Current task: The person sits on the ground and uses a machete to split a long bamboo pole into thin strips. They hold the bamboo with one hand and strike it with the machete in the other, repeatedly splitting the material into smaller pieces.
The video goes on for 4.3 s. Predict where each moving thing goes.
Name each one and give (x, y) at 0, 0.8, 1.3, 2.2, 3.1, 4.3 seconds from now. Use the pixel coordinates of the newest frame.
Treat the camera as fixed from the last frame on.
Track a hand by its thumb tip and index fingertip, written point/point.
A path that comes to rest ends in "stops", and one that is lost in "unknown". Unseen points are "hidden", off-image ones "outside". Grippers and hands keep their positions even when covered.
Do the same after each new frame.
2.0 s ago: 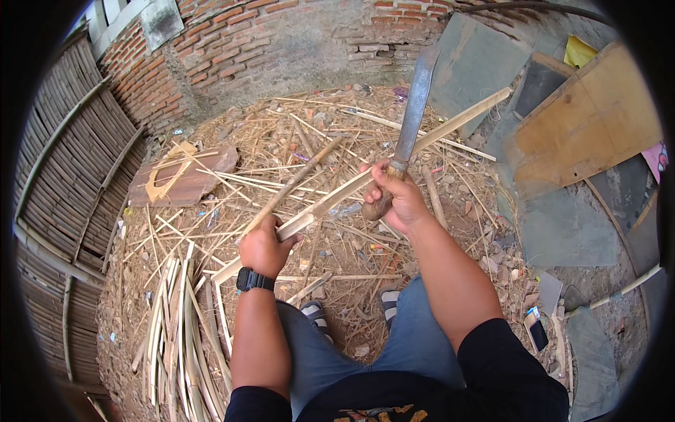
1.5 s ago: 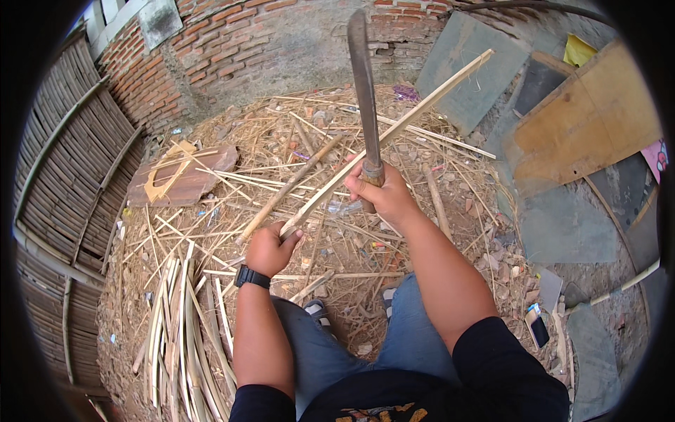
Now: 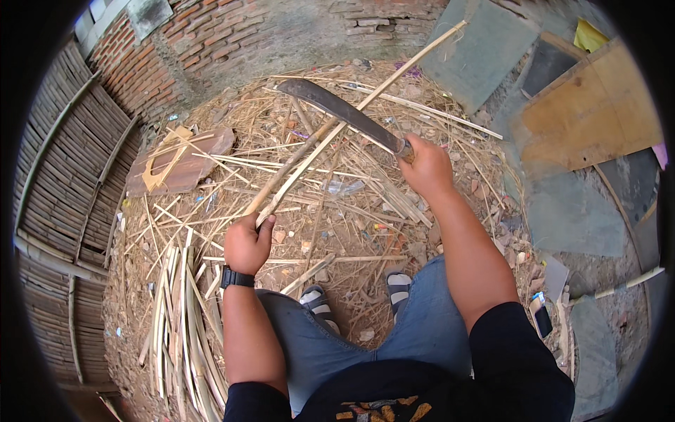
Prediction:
machete: (352, 117) (307, 196) (306, 202) (315, 164) (303, 180) (373, 114)
long flat bamboo strip: (332, 135) (331, 155) (325, 159) (314, 141) (310, 152) (316, 158)
left hand: (274, 217)/(258, 230) (279, 223)/(269, 219) (278, 224)/(272, 215) (278, 226)/(260, 229) (279, 214)/(262, 220) (280, 223)/(265, 224)
right hand: (394, 162)/(400, 151) (382, 195)/(380, 178) (379, 194)/(379, 182) (384, 179)/(385, 166) (359, 204)/(362, 190) (380, 165)/(391, 158)

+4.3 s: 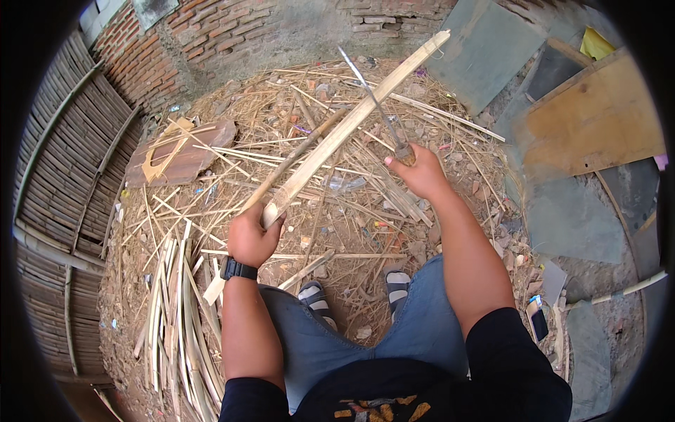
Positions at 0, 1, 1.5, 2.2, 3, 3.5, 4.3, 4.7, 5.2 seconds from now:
machete: (381, 111) (323, 156) (332, 152) (423, 98) (324, 156) (319, 175) (394, 110) (409, 102) (372, 121)
long flat bamboo strip: (322, 153) (327, 145) (325, 163) (331, 150) (311, 125) (323, 146) (320, 150) (312, 148) (303, 156)
left hand: (283, 217)/(267, 218) (268, 216)/(257, 213) (275, 216)/(260, 220) (267, 215)/(256, 217) (263, 210)/(251, 218) (273, 215)/(259, 222) (272, 217)/(259, 220) (259, 215)/(247, 217) (261, 217)/(249, 218)
right hand: (385, 162)/(396, 156) (371, 184)/(377, 171) (381, 183)/(387, 172) (413, 153)/(419, 149) (387, 175)/(389, 162) (383, 180)/(386, 169) (406, 157)/(413, 151) (414, 154)/(418, 145) (396, 170)/(401, 164)

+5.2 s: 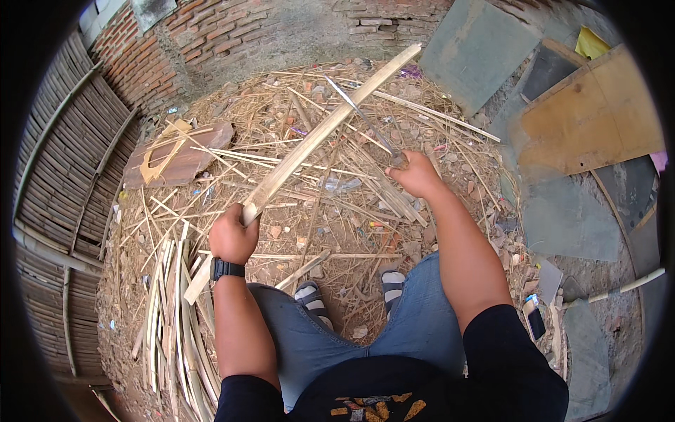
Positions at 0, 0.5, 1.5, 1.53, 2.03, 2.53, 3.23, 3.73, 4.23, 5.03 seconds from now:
machete: (366, 121) (415, 119) (470, 131) (470, 132) (435, 132) (370, 135) (273, 180) (265, 198) (280, 192) (263, 210)
long flat bamboo strip: (298, 156) (313, 164) (354, 179) (353, 180) (338, 173) (277, 189) (273, 188) (260, 202) (270, 205) (259, 216)
left hand: (257, 216)/(245, 217) (264, 222)/(254, 220) (104, 289)/(107, 271) (108, 288)/(115, 266) (69, 263)/(87, 224) (102, 101)/(133, 121) (129, 99)/(152, 129) (60, 139)/(77, 177) (98, 136)/(115, 168) (92, 176)/(111, 205)
right hand: (390, 170)/(395, 164) (403, 158)/(407, 157) (432, 145)/(432, 144) (432, 146)/(432, 144) (403, 149)/(396, 151) (367, 180)/(380, 171) (307, 240)/(314, 223) (313, 262)/(318, 243) (313, 249)/(316, 229) (297, 260)/(300, 243)

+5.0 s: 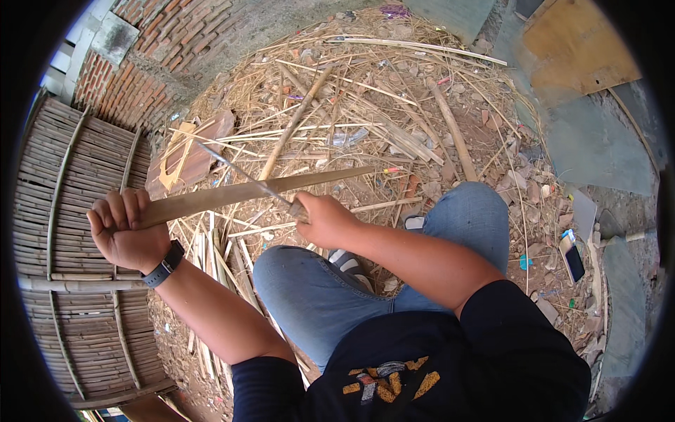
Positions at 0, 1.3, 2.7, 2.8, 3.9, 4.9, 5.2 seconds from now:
machete: (258, 184) (330, 160) (312, 171) (291, 173) (298, 169) (322, 165) (320, 163)
long flat bamboo strip: (241, 192) (266, 186) (258, 202) stops
left hand: (92, 210)/(112, 225) (101, 221)/(127, 238) (108, 240)/(132, 253) (108, 243)/(133, 255) (106, 241)/(134, 251) stops
right hand: (301, 224)/(301, 206) (333, 205)/(339, 193) (327, 211)/(334, 200) (318, 217)/(322, 204) (326, 213)/(331, 197) (341, 207)/(348, 197) (340, 206)/(347, 196)

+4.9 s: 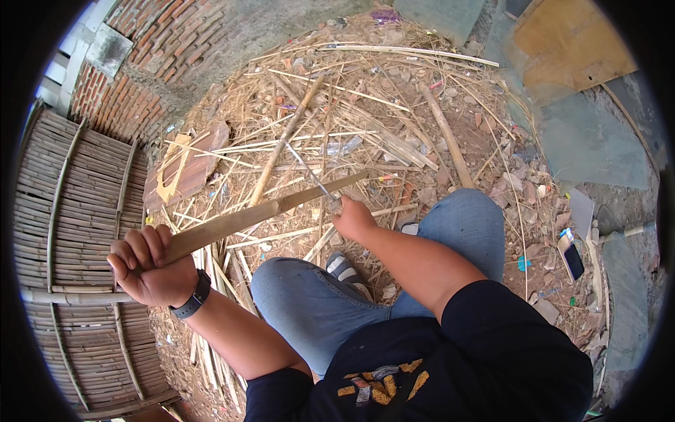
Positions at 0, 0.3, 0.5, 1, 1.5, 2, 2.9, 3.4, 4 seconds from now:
machete: (315, 177) (314, 175) (309, 176) (316, 174) (305, 176) (315, 176) (316, 179) (298, 183) (309, 178)
left hand: (109, 257)/(135, 267) (108, 258)/(134, 268) (109, 260)/(134, 268) (109, 261)/(134, 269) (110, 265)/(136, 273) stops

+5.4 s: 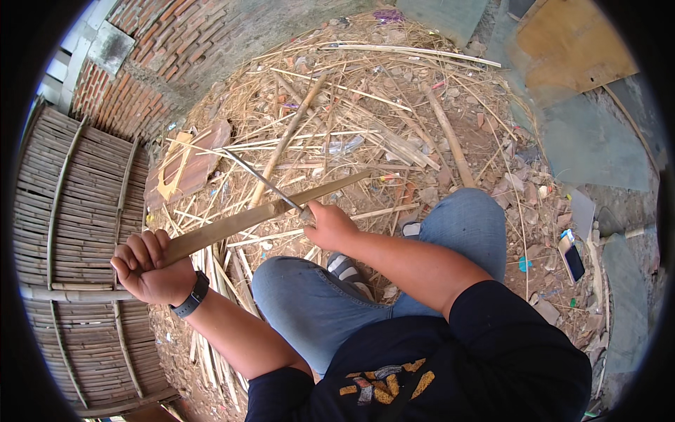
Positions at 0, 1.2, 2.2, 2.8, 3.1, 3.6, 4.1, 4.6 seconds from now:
machete: (273, 188) (273, 190) (281, 186) (265, 194) (268, 191) (283, 181) (256, 198) (275, 143)
long flat bamboo strip: (252, 216) (253, 218) (253, 219) (247, 221) (247, 220) (248, 217) (244, 219) (245, 168)
left hand: (113, 259)/(137, 268) (112, 265)/(137, 271) (113, 267)/(138, 274) (114, 265)/(137, 272) (113, 264)/(137, 271) (114, 256)/(135, 265) (112, 259)/(135, 267) (104, 140)/(125, 154)
right hand: (309, 228)/(313, 212) (309, 227)/(314, 214) (313, 224)/(318, 212) (305, 229)/(304, 209) (308, 227)/(309, 210) (312, 220)/(315, 202) (304, 229)/(303, 211) (307, 196)/(309, 174)

